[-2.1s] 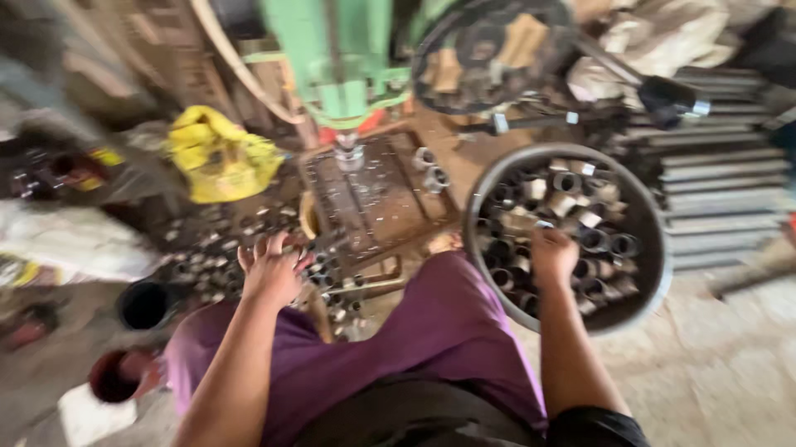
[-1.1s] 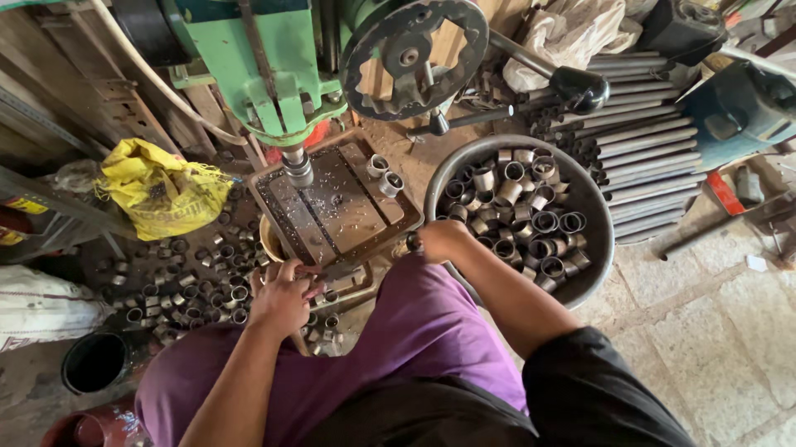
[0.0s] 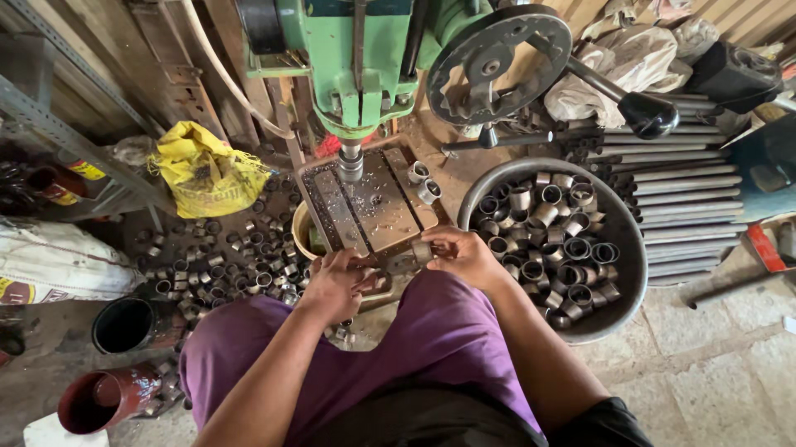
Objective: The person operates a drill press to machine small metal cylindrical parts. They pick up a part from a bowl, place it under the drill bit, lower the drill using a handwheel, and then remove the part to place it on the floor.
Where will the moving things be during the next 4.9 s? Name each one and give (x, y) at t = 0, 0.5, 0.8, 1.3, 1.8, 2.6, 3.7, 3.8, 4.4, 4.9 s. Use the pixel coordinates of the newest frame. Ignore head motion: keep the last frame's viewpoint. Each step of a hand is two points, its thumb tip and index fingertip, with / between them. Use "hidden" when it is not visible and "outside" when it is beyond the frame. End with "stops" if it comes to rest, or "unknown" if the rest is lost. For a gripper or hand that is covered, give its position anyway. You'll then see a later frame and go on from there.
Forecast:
red-handled pliers: (379, 264) (360, 259) (330, 233) (352, 256) (394, 267) (394, 267) (333, 229) stops
short metal cylindrical sleeve: (423, 251) (386, 238) (352, 210) (387, 236) (427, 227) (431, 252) (352, 209) stops
drill press handwheel with feed levers: (495, 66) (495, 66) (495, 66) (495, 66) (495, 66) (495, 66) (512, 80) stops
left hand: (355, 288)/(372, 278) (339, 270)/(338, 250) (326, 244)/(317, 232) (336, 274)/(347, 260) (385, 299)/(396, 286) (367, 283)/(386, 276) (328, 240)/(314, 235) stops
right hand: (430, 268)/(423, 240) (440, 237)/(441, 210) (527, 205)/(529, 184) (518, 209)/(521, 198) (431, 233)/(427, 224) (437, 231)/(425, 239) (576, 133)/(572, 113) (545, 148)/(544, 118) (529, 142)/(529, 135) (521, 138)/(522, 131)

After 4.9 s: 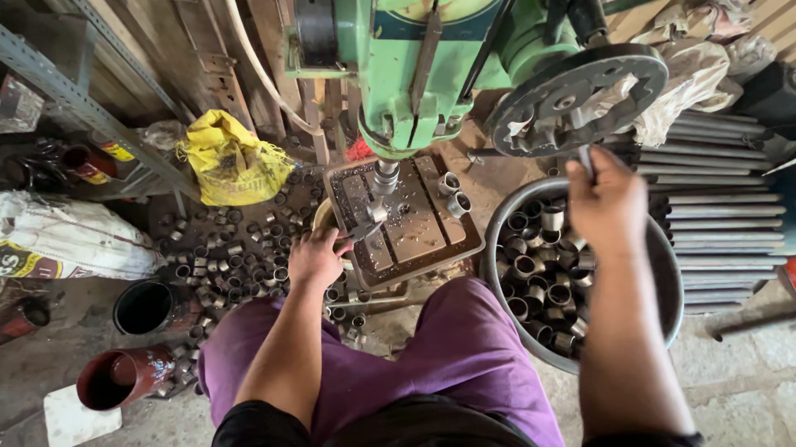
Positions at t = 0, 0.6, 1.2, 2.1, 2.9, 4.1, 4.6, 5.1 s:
right hand: (575, 161)/(575, 152) (568, 161)/(571, 154) (564, 151)/(567, 149) (559, 143)/(557, 156) (571, 104)/(555, 106) (582, 155)/(580, 157) (564, 155)/(564, 161) (676, 181)/(792, 158)

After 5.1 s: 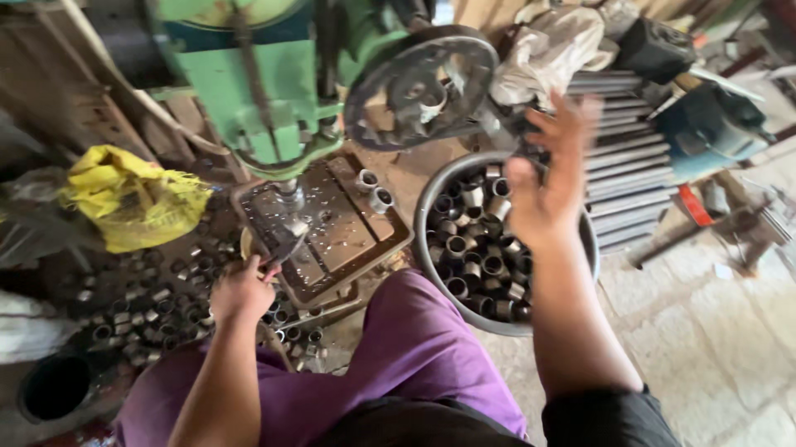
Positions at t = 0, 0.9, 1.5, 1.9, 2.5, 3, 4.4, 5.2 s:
red-handled pliers: (281, 253) (182, 307) (334, 283) (329, 282) (296, 267) (283, 255) stops
short metal cylindrical sleeve: hidden (472, 229) (393, 247) (359, 256) (316, 245) (299, 232) (302, 231) (304, 227)
drill press handwheel with feed levers: (418, 89) (418, 89) (418, 89) (418, 89) (418, 89) (435, 94) (433, 92) (432, 89)
left hand: (273, 269)/(260, 262) (197, 320)/(176, 314) (305, 308)/(316, 295) (306, 307)/(311, 297) (290, 281)/(275, 270) (279, 268)/(264, 261) (279, 270)/(265, 259) (283, 265)/(266, 254)
right hand: (537, 154)/(624, 115) (461, 245)/(460, 237) (404, 249)/(411, 234) (367, 265)/(365, 242) (428, 224)/(425, 210) (520, 135)/(514, 109) (453, 146)/(453, 149) (449, 139)/(450, 143)

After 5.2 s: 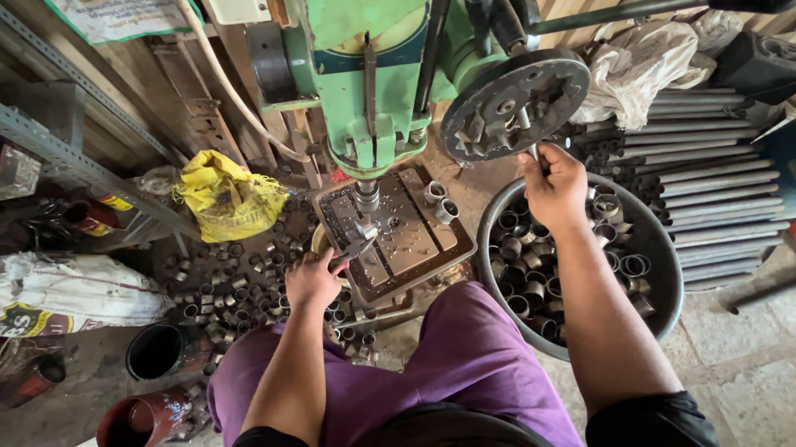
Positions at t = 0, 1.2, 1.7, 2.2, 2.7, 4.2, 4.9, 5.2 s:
red-handled pliers: (351, 251) (349, 252) (347, 255) (348, 254) (351, 251) (322, 260) (259, 290) (297, 272)
short metal cylindrical sleeve: (368, 230) (365, 230) (364, 234) (366, 233) (367, 231) (339, 235) hidden hidden
short metal cylindrical sleeve: hidden hidden hidden hidden hidden (528, 258) (506, 250) (542, 251)
left hand: (346, 263)/(331, 251) (341, 264)/(328, 258) (342, 265)/(329, 257) (342, 264)/(329, 256) (343, 263)/(329, 252) (306, 285)/(303, 277) (270, 307)/(236, 302) (298, 297)/(295, 292)
right hand: (523, 156)/(523, 160) (525, 143)/(519, 157) outside (569, 124)/(564, 122) (540, 144)/(541, 157) (515, 257)/(524, 246) (518, 249)/(516, 238) (570, 236)/(543, 232)

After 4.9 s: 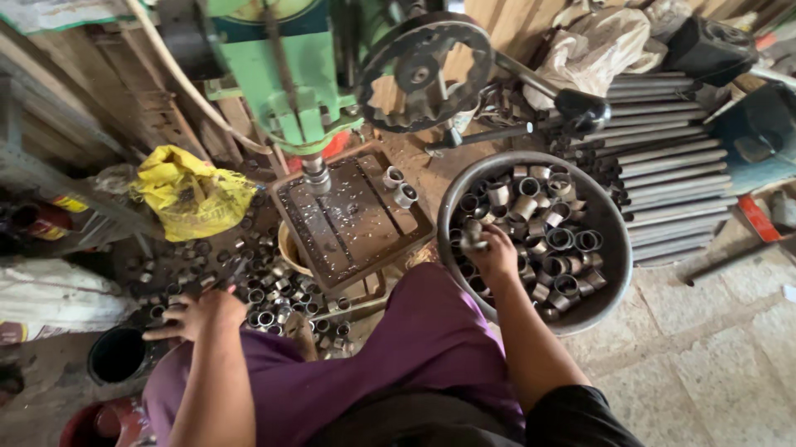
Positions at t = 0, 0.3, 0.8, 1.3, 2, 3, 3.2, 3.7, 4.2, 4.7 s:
red-handled pliers: (228, 273) (265, 255) (363, 277) (357, 276) (319, 239) stops
short metal cylindrical sleeve: (474, 236) (507, 237) (400, 260) (387, 259) (336, 218) stops
drill press handwheel with feed levers: (422, 73) (422, 73) (422, 73) (422, 73) (468, 89) (479, 91) (476, 93) (485, 92) (498, 91) (502, 90)
left hand: (239, 290)/(204, 286) (265, 280)/(263, 275) (348, 302)/(354, 286) (325, 293)/(326, 283) (313, 249)/(301, 238) (311, 254)/(300, 237) (312, 252)/(301, 238) stops
right hand: (485, 234)/(484, 224) (534, 221)/(509, 218) (409, 264)/(391, 239) (394, 240)/(394, 211) (530, 118)/(535, 89) (489, 149)/(487, 135) stops

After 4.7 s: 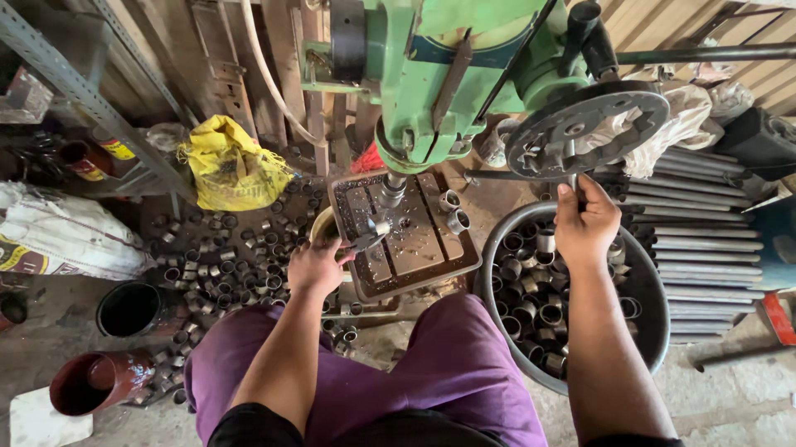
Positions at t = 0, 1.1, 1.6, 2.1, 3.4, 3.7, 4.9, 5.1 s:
red-handled pliers: (359, 245) (355, 244) (356, 244) (353, 244) (298, 253) (262, 270) (401, 288) (400, 284)
short metal cylindrical sleeve: (381, 228) (375, 226) (377, 227) (377, 228) (319, 231) hidden hidden hidden
short metal cylindrical sleeve: hidden hidden hidden hidden hidden (576, 309) (437, 276) (431, 269)
left hand: (353, 254)/(343, 243) (346, 254)/(332, 242) (343, 258)/(333, 240) (345, 254)/(333, 246) (289, 273)/(275, 258) (267, 284)/(228, 261) (368, 304)/(380, 293) (371, 293)/(379, 284)
right hand: (562, 186)/(563, 175) (652, 75)/(615, 73) (578, 186)/(579, 194) (561, 185)/(562, 195) (563, 317)/(568, 303) (556, 312)/(558, 307) (443, 261)/(452, 281) (449, 257)/(442, 263)

